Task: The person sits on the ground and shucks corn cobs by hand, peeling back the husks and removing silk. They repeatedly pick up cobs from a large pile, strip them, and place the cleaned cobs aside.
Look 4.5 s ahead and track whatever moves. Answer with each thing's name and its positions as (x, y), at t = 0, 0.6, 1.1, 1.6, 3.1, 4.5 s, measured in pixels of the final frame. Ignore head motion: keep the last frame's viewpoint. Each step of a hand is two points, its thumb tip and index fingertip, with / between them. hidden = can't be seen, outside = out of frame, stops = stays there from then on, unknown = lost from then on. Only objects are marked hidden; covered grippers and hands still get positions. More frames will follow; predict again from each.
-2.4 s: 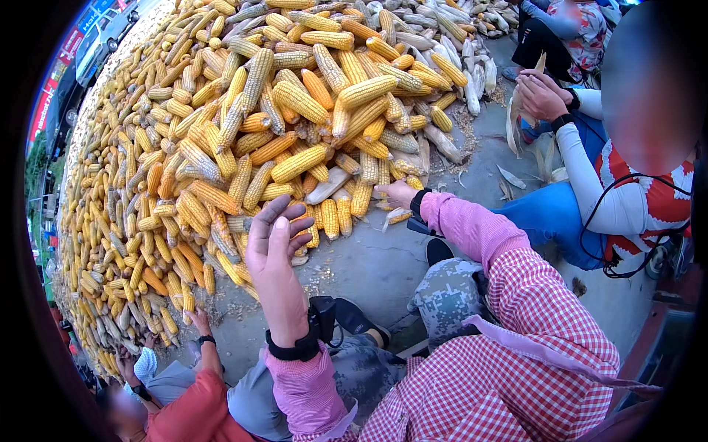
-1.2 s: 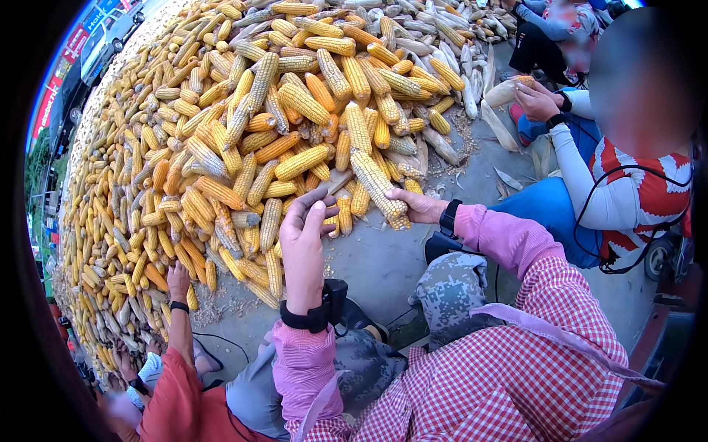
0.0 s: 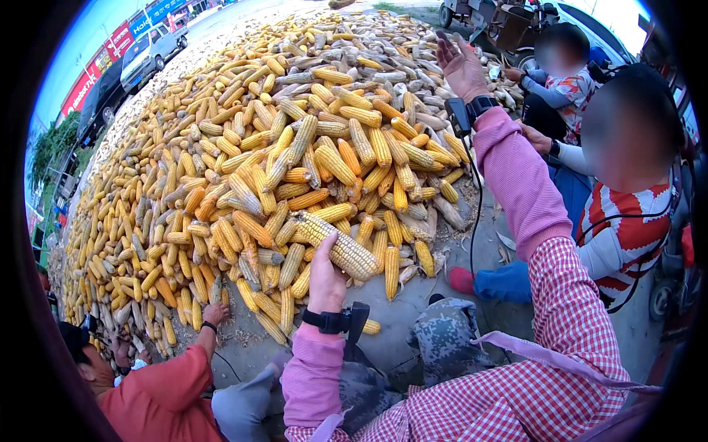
large pale yellow corn cob: (337, 248) (355, 245) (368, 121) hidden hidden hidden
left hand: (333, 234)/(339, 232) (360, 242)/(357, 240) (325, 241)/(308, 237) (297, 248)/(288, 242) (305, 241)/(304, 233) (309, 236)/(309, 227)
right hand: (460, 39)/(451, 36) (373, 269)/(367, 263) (400, 138)/(400, 142) (393, 239)/(393, 243) (379, 185)/(377, 188) (438, 45)/(429, 50)

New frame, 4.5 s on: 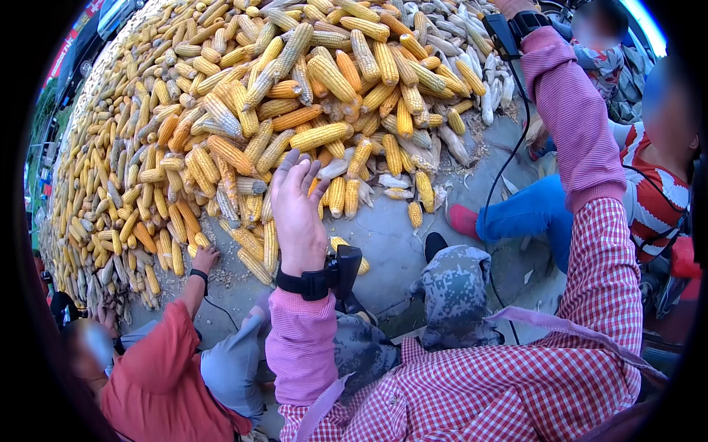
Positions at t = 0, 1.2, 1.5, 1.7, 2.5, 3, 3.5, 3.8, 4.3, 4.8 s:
yellow corn cob: (360, 158) (416, 205) hidden hidden hidden hidden hidden hidden hidden hidden
pale-tipped yellow corn cob: (352, 198) (352, 198) (352, 198) (352, 198) (350, 215) (391, 258) hidden hidden hidden hidden
bright yellow corn cob: (392, 155) (392, 155) (392, 155) (392, 155) (392, 155) (392, 155) (392, 155) (392, 155) (382, 153) (351, 155)
left hand: (299, 162)/(298, 151) (308, 166)/(306, 155) (301, 162)/(297, 151) (273, 166)/(268, 155) (278, 174)/(276, 163) (281, 170)/(280, 158) (294, 158)/(294, 146) (293, 160)/(296, 149) (302, 160)/(304, 147) (307, 159)/(309, 147)
right hand: outside (407, 195)/(416, 189) outside (373, 130)/(368, 128) (348, 211)/(337, 206) (387, 263)/(388, 263) outside (389, 167)/(397, 168) (378, 162)/(393, 155) (342, 155)/(349, 149)

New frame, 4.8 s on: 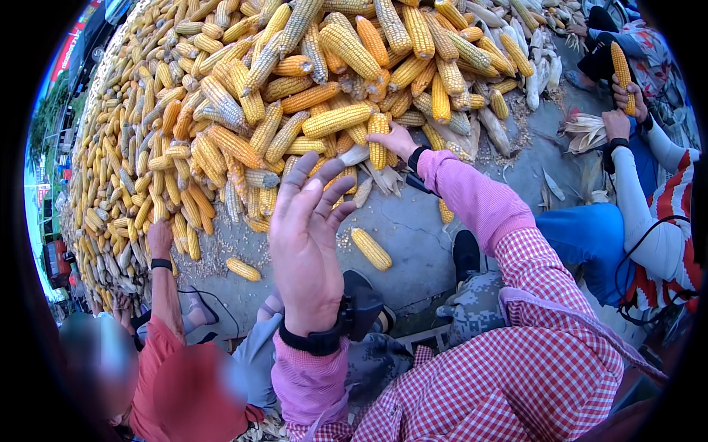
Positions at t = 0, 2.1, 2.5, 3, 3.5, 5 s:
bright yellow corn cob: (378, 140) (387, 125) (395, 181) (415, 270) (405, 268) hidden
corn ear in white husk: (354, 156) (354, 156) (354, 156) (354, 156) (354, 156) (369, 212)
left hand: (308, 184)/(314, 157) (299, 216)/(313, 184) (288, 220)/(302, 187) (274, 217)/(288, 186) (295, 187)/(308, 164) (443, 249)/(448, 230)
right hand: (369, 137)/(377, 127) (403, 105)/(384, 108) (394, 157)/(383, 168) (402, 264)/(405, 271) (391, 261)/(393, 270) (387, 225)/(396, 207)

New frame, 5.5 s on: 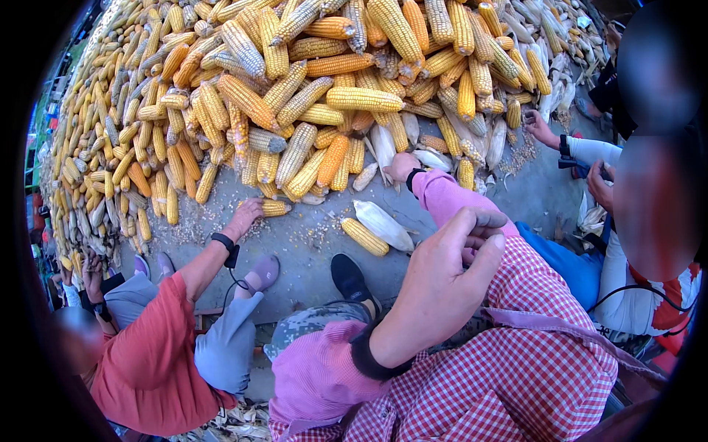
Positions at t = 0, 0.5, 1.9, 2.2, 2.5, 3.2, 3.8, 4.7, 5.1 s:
corn ear in greyish husk: (384, 149) (401, 220) stops
light yellow corn cob: (397, 131) (397, 131) (397, 218) (446, 210) hidden hidden hidden hidden hidden
yellow corn cob: hidden hidden (377, 173) (377, 173) (377, 173) (377, 173) (478, 261) hidden hidden
golden yellow corn cob: (466, 175) (466, 175) (466, 175) (466, 175) (466, 175) (466, 175) (466, 175) (463, 173) (465, 192)
left hand: (499, 239)/(499, 222) (508, 250)/(506, 232) (344, 170)/(362, 142) (317, 162)/(338, 132) (313, 169)/(331, 138) (347, 190)/(363, 162) (402, 167)/(413, 142) (435, 184)/(441, 165) (429, 180)/(438, 160)
right hand: (382, 172)/(399, 171) (391, 161)/(402, 148) (417, 228)/(413, 226) (452, 192)/(468, 194) unknown

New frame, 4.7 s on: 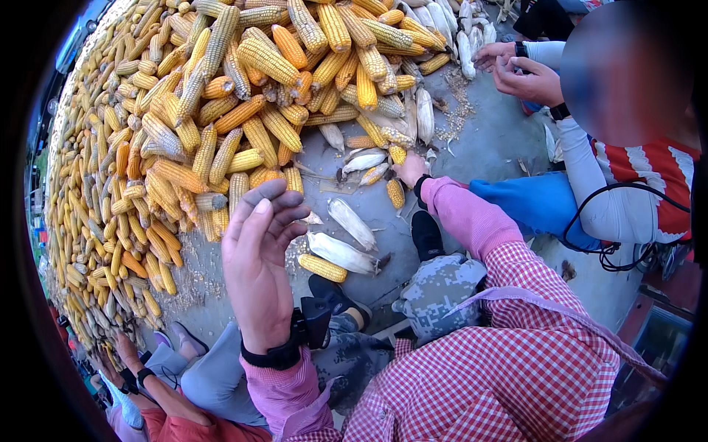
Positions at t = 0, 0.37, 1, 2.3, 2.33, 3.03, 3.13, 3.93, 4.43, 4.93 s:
golden yellow corn cob: (399, 157) (400, 176) (360, 201) (328, 214) (322, 212) (300, 275) (296, 281) (289, 287) (279, 298) (271, 300)
short orange corn cob: (395, 193) (395, 193) hidden (363, 135) (359, 135) (344, 137) (340, 138) (323, 151) (313, 149) (314, 142)
left hand: (260, 203)/(277, 180) (257, 201)/(276, 177) (348, 183)/(342, 176) (374, 200)/(338, 170) (369, 199)/(337, 170) (331, 202)/(325, 192) (326, 204)/(322, 195) (302, 212)/(307, 211) (282, 224)/(293, 218) (288, 223)/(294, 211)
right hand: (397, 165)/(411, 153) (395, 175)/(403, 158) (365, 164)/(345, 205) (361, 169)/(350, 165) (365, 167)/(350, 167) (375, 171)/(353, 126) (371, 167)/(350, 122) (354, 90)/(343, 97) (324, 142)/(310, 153) (327, 117)/(312, 125)

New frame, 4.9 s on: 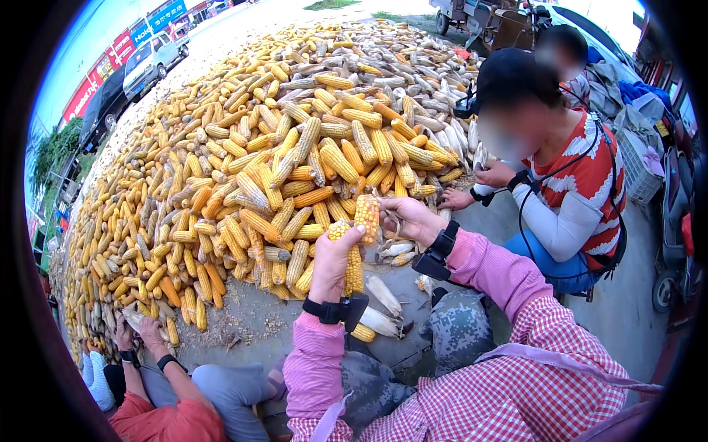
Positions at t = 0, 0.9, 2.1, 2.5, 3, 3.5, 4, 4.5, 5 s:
golden yellow corn cob: (350, 256) (297, 249) (364, 148) hidden hidden hidden hidden hidden hidden
short orange corn cob: (367, 219) (387, 308) hidden hidden hidden hidden hidden hidden hidden
stubby corn cob with husk scraps: (425, 284) (425, 284) (425, 284) (425, 284) (423, 282) (397, 250) (359, 232) (362, 228) (374, 224)
left hand: (364, 227)/(364, 228) (308, 224)/(300, 221) (284, 232)/(278, 227) (293, 222)/(289, 216) (307, 222)/(305, 216) (334, 222)/(337, 216) (355, 218)/(360, 217) (377, 234)/(357, 225) (379, 238)/(367, 231)
right hand: (382, 194)/(374, 197) (386, 310)/(391, 308) (380, 153)/(381, 158) (388, 163)/(381, 166) (428, 294)/(422, 274) (408, 253)/(404, 253) (378, 227)/(371, 224) (380, 224)/(380, 220) (377, 226)/(381, 216)

